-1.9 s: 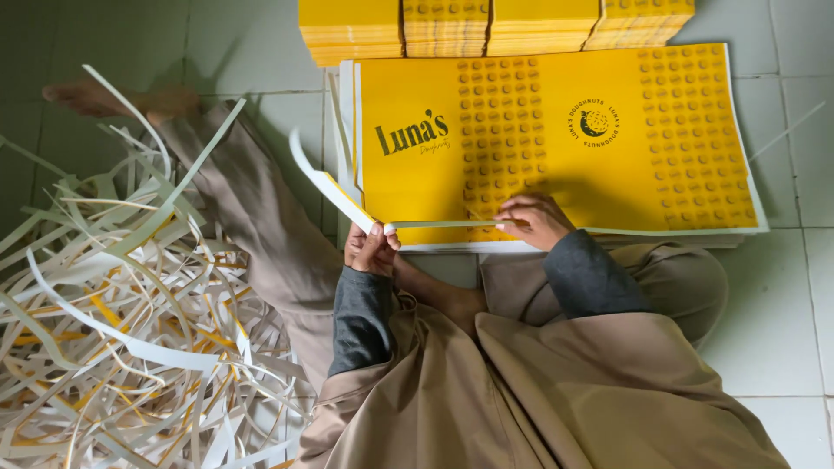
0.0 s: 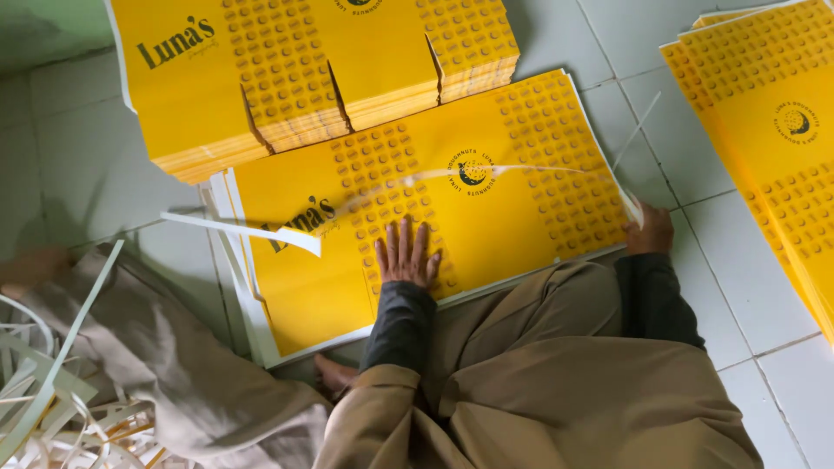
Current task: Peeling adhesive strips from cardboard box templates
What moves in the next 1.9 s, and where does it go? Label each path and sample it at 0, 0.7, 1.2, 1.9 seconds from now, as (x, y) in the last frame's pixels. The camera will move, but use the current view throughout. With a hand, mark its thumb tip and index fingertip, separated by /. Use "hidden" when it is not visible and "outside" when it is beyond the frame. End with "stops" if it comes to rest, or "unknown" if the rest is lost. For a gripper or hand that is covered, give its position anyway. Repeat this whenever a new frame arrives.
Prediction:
long white cardboard edge strip: (414, 179) (424, 194) (428, 208) (423, 203)
right hand: (624, 221)/(633, 202) (594, 170)/(612, 166) (616, 158)/(623, 159) (611, 134)/(615, 135)

